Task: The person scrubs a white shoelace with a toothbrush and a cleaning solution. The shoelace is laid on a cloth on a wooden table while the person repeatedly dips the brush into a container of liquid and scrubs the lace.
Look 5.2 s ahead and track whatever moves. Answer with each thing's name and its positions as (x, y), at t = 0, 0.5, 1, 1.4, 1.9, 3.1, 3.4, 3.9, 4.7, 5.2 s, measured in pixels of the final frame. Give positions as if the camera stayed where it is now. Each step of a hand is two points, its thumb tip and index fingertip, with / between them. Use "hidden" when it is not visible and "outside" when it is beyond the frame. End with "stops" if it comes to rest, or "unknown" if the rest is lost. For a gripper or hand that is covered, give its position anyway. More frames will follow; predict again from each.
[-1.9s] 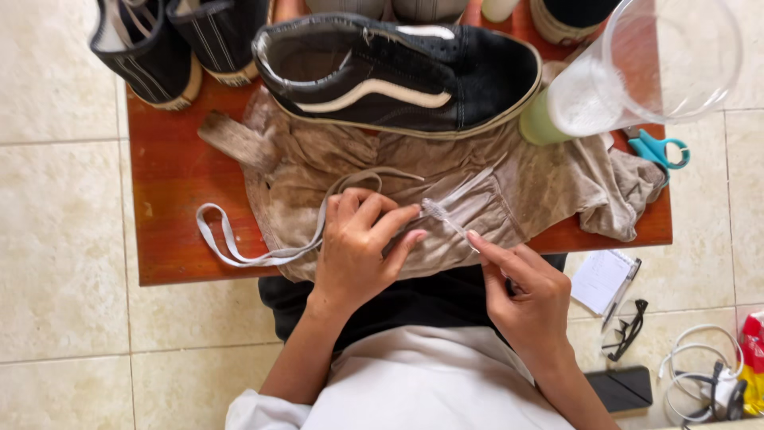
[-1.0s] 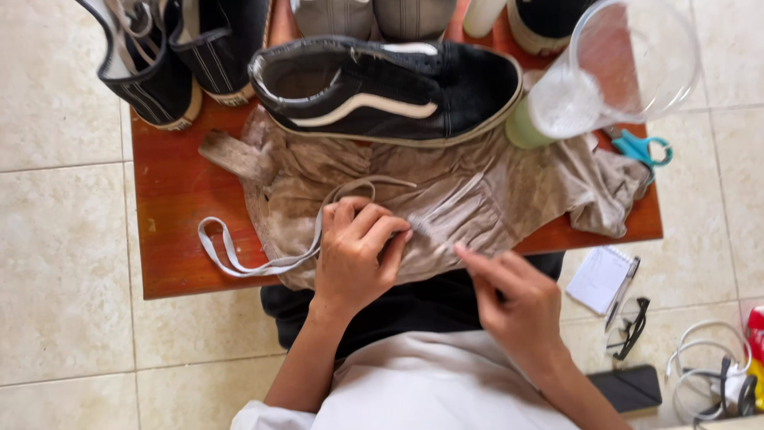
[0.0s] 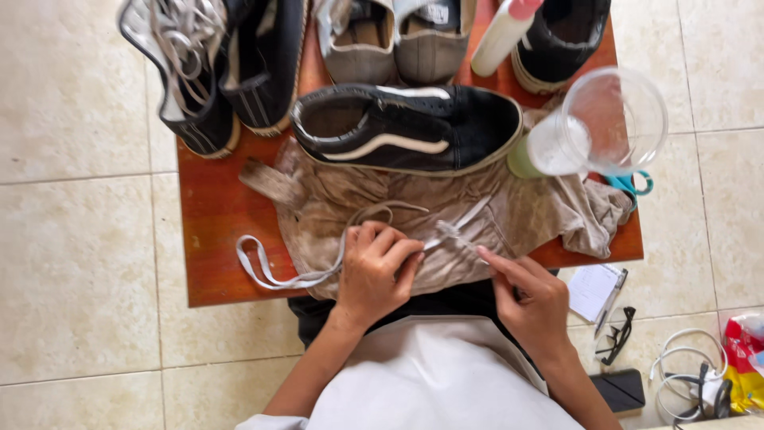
clear plastic toothbrush: (475, 250) (485, 243) (528, 230) (498, 232) (516, 228) (506, 225) (507, 224) (504, 225) (473, 244) (469, 253)
left hand: (420, 254)/(422, 249) (416, 244)/(412, 243) (423, 240)/(416, 241) (416, 237)/(413, 236) (416, 242)/(411, 241) (414, 235)/(417, 253) (406, 235)/(408, 253) (414, 239)/(416, 260) (418, 242)/(421, 258) (417, 242)/(422, 249)
right hand: (495, 270)/(481, 253) (493, 264)/(486, 243) (542, 245)/(530, 226) (506, 257)/(500, 232) (529, 245)/(519, 224) (515, 249)/(508, 225) (518, 250)/(512, 223) (514, 247)/(504, 225) (486, 261)/(474, 245) (489, 268)/(475, 254)

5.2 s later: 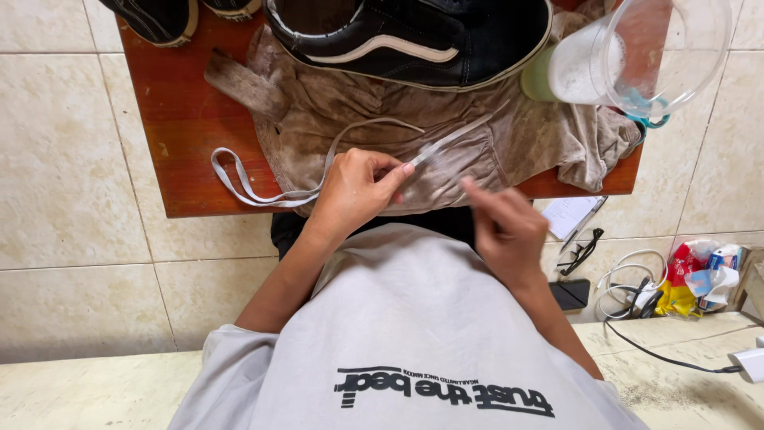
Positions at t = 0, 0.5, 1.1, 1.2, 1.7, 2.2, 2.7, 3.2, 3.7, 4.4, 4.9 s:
clear plastic toothbrush: (460, 184) (497, 156) (528, 161) (590, 166) (683, 90) (667, 59) (662, 76) (719, 130) (680, 146) (676, 139) (681, 140)
left hand: (408, 171)/(412, 177) (396, 177)/(401, 180) (412, 173)/(416, 173) (421, 170)/(420, 169) (422, 165)/(422, 167) (422, 165)/(424, 165) (421, 167)/(422, 167) (423, 168)/(423, 168) (423, 169)/(422, 168) (416, 168)/(413, 171) (417, 167)/(413, 170)
right hand: (477, 200)/(466, 186) (505, 178)/(502, 157) (530, 173)/(536, 158) (594, 180)/(606, 176) (684, 82)/(706, 68) (632, 31)/(658, 31) (622, 61)/(649, 57) outside/(760, 150) (697, 179)/(709, 177) (670, 175)/(695, 133) (674, 174)/(696, 140)

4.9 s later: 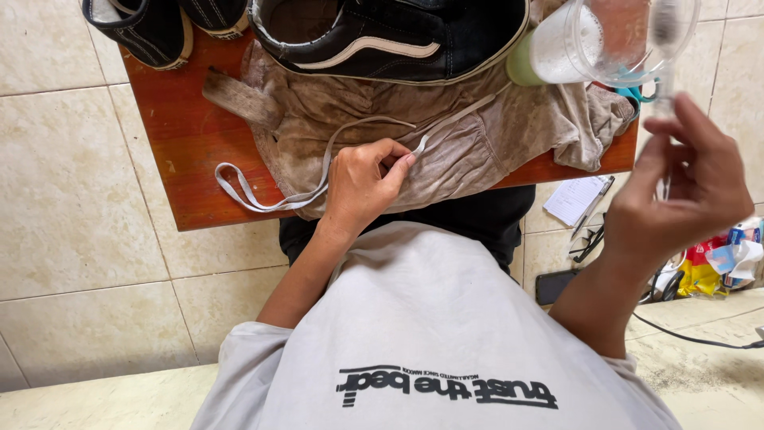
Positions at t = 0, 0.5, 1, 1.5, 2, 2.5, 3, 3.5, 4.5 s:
clear plastic toothbrush: (664, 102) (451, 175) (472, 161) (498, 143) (463, 167) (462, 164) (487, 144) (477, 152) (476, 148)
white shoelace: (321, 188) (324, 188) (323, 188) (321, 186) (322, 185) (323, 187) (321, 188) (380, 178) (349, 128)
left hand: (411, 158)/(407, 162) (407, 161)/(408, 160) (406, 165)/(408, 163) (407, 164)/(401, 167) (408, 161)/(411, 156) (409, 169)/(407, 146) (404, 168)/(400, 154) (377, 175)/(358, 159) (338, 133)/(339, 136)
right hand: (662, 137)/(678, 100) (468, 187)/(451, 174) (481, 177)/(468, 170) (507, 161)/(502, 142) (472, 179)/(461, 168) (471, 180)/(461, 171) (499, 161)/(490, 145) (484, 162)/(477, 153) (485, 161)/(481, 148)

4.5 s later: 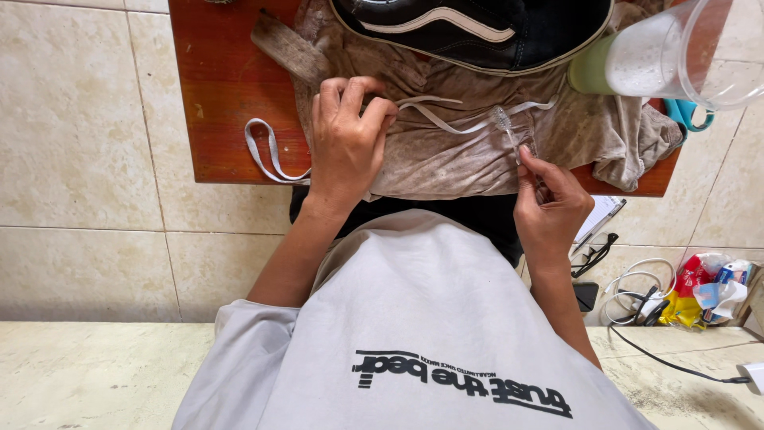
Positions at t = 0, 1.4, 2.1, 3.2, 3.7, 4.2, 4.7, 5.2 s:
clear plastic toothbrush: (518, 150) (528, 148) (484, 171) (508, 152) (529, 143) (477, 166) (522, 147) (514, 155)
white shoelace: (399, 106) (338, 167) stops
left hand: (385, 110)/(388, 113) (418, 159)/(404, 164) (419, 154)/(404, 159) (430, 149)/(414, 158) (439, 147)/(419, 157) (442, 149)/(424, 153) (438, 152)/(427, 154) (437, 143)/(433, 151)
right hand: (524, 165)/(524, 151) (529, 167)/(528, 152) (496, 184)/(485, 173) (511, 170)/(502, 159) (530, 164)/(522, 149) (487, 181)/(478, 175) (519, 167)/(515, 151) (517, 171)/(510, 156)

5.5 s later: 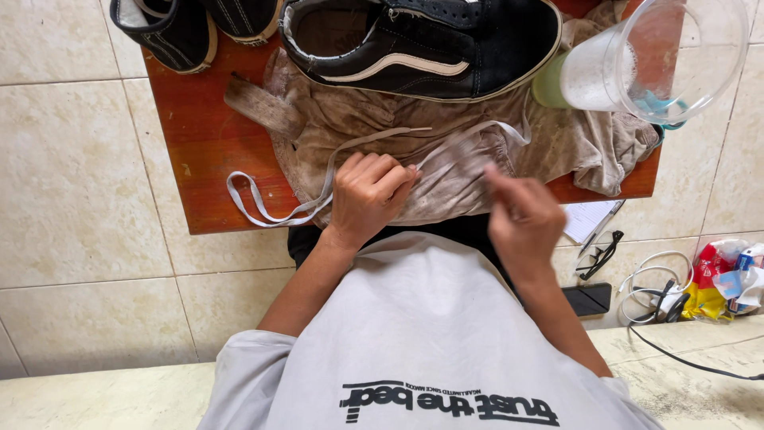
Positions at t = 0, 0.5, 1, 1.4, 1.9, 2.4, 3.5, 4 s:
clear plastic toothbrush: (486, 171) (489, 173) (504, 162) (508, 159) (499, 163) (462, 181) (503, 153) (508, 158)
left hand: (413, 166)/(406, 180) (415, 168)/(425, 166) (406, 168)/(419, 169) (416, 169)/(415, 172) (409, 169)/(419, 165) (414, 165)/(416, 166) (407, 172)/(414, 167) (405, 172)/(414, 174)
right hand: (494, 188)/(484, 175) (495, 189)/(484, 179) (505, 179)/(500, 166) (510, 177)/(503, 164) (503, 179)/(494, 165) (475, 194)/(463, 186) (505, 171)/(497, 158) (514, 177)/(504, 162)

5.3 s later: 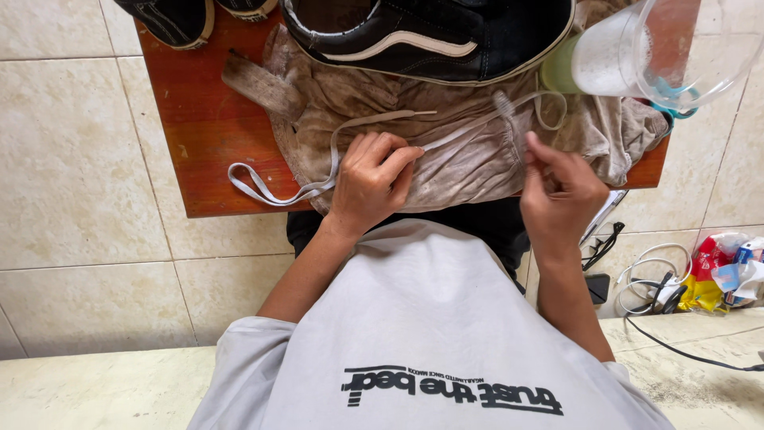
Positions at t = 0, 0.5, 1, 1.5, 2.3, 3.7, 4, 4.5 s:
clear plastic toothbrush: (525, 141) (489, 155) (513, 145) (508, 148) (469, 170) (719, 28) (722, 22) (717, 32)
right hand: (532, 157)/(526, 142) (494, 169)/(485, 162) (516, 161)/(511, 150) (513, 164)/(504, 151) (480, 184)/(467, 177) (734, 29)/outside (736, 26)/outside (688, 24)/(723, 9)

